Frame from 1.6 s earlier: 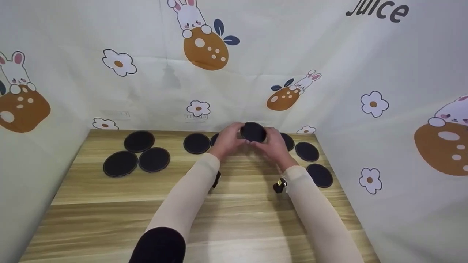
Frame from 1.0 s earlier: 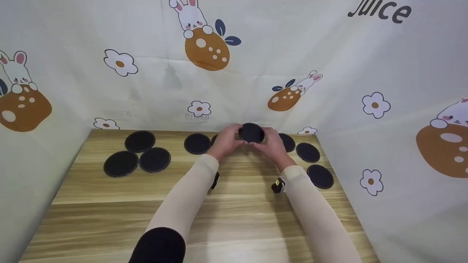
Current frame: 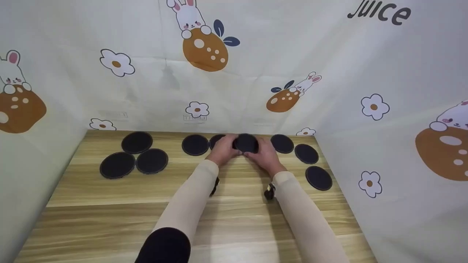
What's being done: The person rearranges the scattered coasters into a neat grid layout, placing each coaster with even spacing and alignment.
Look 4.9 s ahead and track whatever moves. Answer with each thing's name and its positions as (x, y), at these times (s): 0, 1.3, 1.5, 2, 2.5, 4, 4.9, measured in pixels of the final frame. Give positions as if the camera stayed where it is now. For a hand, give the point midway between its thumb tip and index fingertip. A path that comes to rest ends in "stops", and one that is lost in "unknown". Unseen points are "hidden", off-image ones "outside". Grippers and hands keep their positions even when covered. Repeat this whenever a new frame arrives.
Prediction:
left hand: (236, 146) (238, 147) (239, 148) (240, 148) (238, 146) (214, 168) (200, 171)
right hand: (247, 147) (246, 149) (246, 149) (248, 149) (247, 151) (248, 165) (248, 163)

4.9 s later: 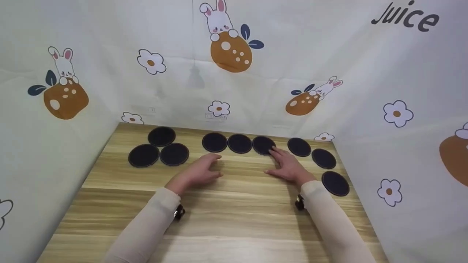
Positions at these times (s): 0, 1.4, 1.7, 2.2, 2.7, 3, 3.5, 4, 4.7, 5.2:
round black coaster: (174, 154) (174, 154) (174, 153) (175, 154) (180, 154) (187, 153) (198, 153) (206, 154) (214, 155) (215, 156)
left hand: (218, 167) (177, 155) (176, 156) (177, 156) (181, 156) (187, 154) (198, 156) (207, 158) (214, 159) (215, 160)

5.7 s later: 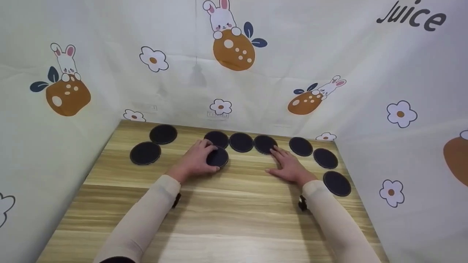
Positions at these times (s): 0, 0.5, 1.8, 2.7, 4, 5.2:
left hand: (215, 161) (216, 162) (216, 166) (215, 165) (148, 142) (145, 155)

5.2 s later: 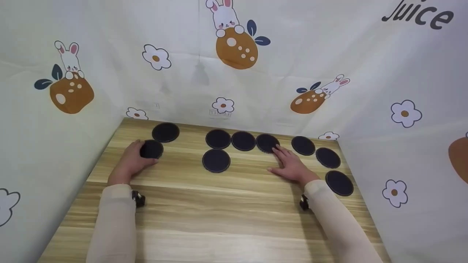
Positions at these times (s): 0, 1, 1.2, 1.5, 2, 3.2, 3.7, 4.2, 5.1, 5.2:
round black coaster: (150, 150) (150, 150) (152, 149) (156, 148) (165, 144) (190, 144) (204, 147) (214, 150) (236, 154) (238, 155)
left hand: (147, 153) (148, 153) (150, 153) (153, 151) (163, 146) (187, 146) (201, 149) (211, 152) (233, 157) (236, 158)

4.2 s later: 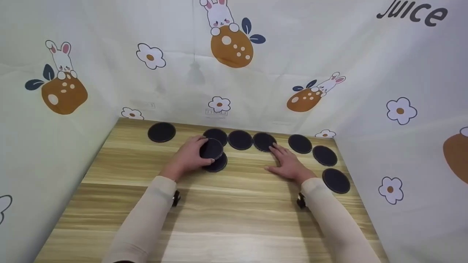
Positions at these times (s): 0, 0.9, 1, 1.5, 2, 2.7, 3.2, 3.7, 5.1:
round black coaster: (211, 149) (232, 154) (235, 154) (243, 155) (245, 154) (242, 159) stops
left hand: (208, 151) (230, 157) (233, 157) (241, 157) (242, 156) (240, 161) stops

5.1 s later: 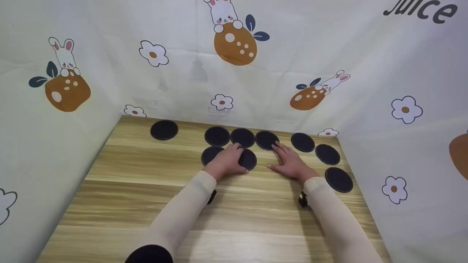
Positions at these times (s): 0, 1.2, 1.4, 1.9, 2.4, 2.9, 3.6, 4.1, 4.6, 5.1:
left hand: (243, 162) (218, 153) (215, 152) (211, 151) stops

